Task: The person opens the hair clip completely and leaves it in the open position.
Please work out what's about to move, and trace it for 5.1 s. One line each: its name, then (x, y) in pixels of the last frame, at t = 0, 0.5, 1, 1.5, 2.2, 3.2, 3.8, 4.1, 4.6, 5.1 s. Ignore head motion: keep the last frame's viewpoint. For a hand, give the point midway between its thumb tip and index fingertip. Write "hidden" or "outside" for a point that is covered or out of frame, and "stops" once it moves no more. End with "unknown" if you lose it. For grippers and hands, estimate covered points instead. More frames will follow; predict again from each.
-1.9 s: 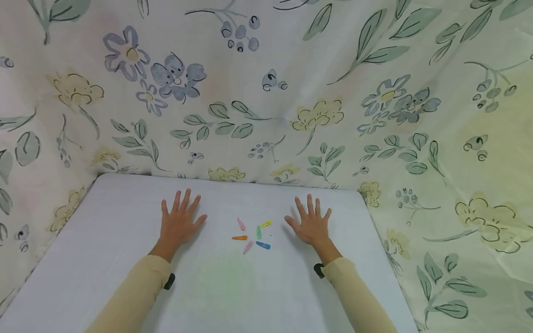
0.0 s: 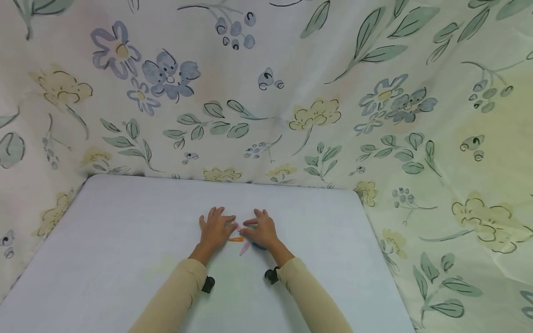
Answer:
pink hair clip: (238, 227) (240, 226) (239, 226) (240, 226) (243, 222) (246, 214) (246, 214) (246, 214) (245, 216) (243, 221)
right hand: (241, 229) (242, 229) (244, 228) (244, 227) (247, 223) (250, 217) (250, 217) (250, 216) (250, 216) (249, 222)

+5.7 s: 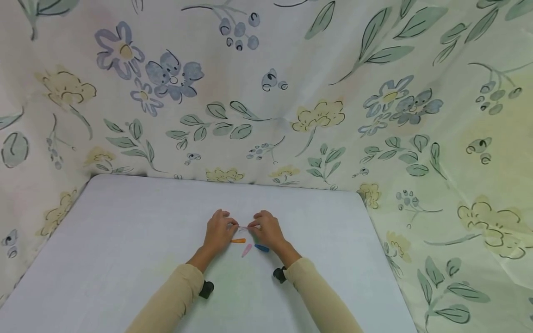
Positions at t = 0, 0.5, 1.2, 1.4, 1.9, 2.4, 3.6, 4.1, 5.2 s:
yellow hair clip: (264, 227) (264, 227) (264, 227) (264, 227) (264, 228) (262, 228) (257, 223) (257, 218) (255, 216)
left hand: (236, 228) (235, 229) (238, 227) (244, 227) (252, 232) (252, 231) (249, 223) (249, 220) (248, 219)
right hand: (248, 229) (248, 230) (266, 227) (267, 229) (268, 229) (267, 228) (261, 222) (260, 218) (257, 215)

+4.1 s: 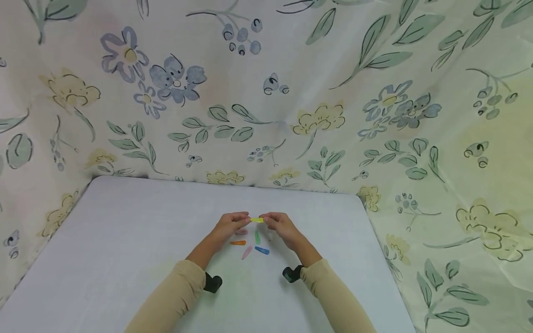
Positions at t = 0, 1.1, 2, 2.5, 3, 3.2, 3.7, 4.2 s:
left hand: (250, 221) (248, 220) (245, 220) (246, 226) (246, 230) (246, 230) (246, 230) (247, 235)
right hand: (260, 220) (258, 217) (259, 218) (258, 224) (258, 227) (258, 227) (258, 227) (257, 240)

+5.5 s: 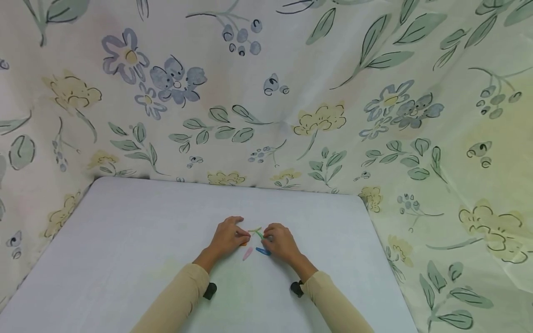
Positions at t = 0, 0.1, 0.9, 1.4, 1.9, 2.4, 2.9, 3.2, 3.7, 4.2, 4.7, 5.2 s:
green hair clip: (259, 235) (259, 235) (255, 234) (256, 228) (258, 224) (257, 221) (257, 221) (256, 222) (256, 221) (255, 221) (256, 228) (256, 234)
left hand: (247, 238) (247, 238) (248, 235) (249, 230) (250, 226) (250, 222) (248, 223) (248, 223) (247, 223) (248, 224) (249, 232) (249, 237)
right hand: (262, 240) (263, 239) (259, 236) (261, 230) (262, 226) (261, 222) (259, 222) (259, 223) (259, 222) (259, 222) (263, 228) (262, 234)

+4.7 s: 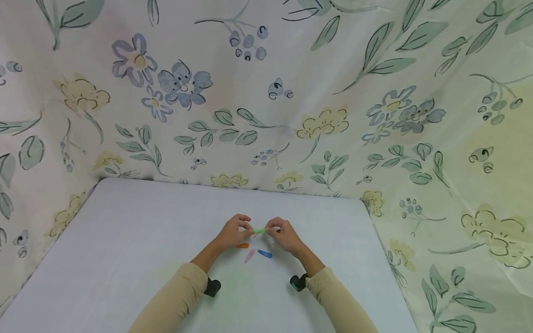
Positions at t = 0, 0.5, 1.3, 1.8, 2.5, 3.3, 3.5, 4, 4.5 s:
green hair clip: (259, 230) (259, 236) (259, 242) stops
blue hair clip: (266, 253) (266, 253) (266, 253) (266, 253) (265, 253) (266, 253) (265, 253) (264, 250) (265, 237)
left hand: (251, 234) (251, 239) (251, 243) (251, 244) (258, 251) (260, 254) (260, 254) (257, 250) (256, 237)
right hand: (265, 230) (264, 236) (263, 242) (263, 243) (269, 256) (269, 256) (269, 256) (269, 253) (269, 240)

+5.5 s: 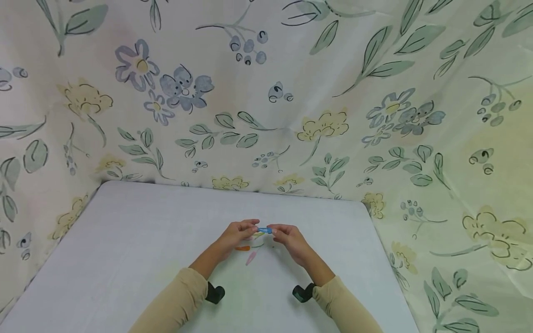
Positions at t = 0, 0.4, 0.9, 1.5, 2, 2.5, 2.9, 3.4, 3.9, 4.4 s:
blue hair clip: (265, 230) (264, 228) (264, 228) (263, 228) (262, 228) (263, 229) (264, 231) (264, 236) (267, 244) (269, 248)
left hand: (257, 231) (257, 231) (257, 229) (256, 230) (255, 231) (256, 231) (256, 233) (256, 235) (253, 240) (249, 245)
right hand: (268, 231) (268, 230) (267, 229) (266, 230) (265, 230) (267, 230) (269, 233) (269, 238) (271, 245) (275, 250)

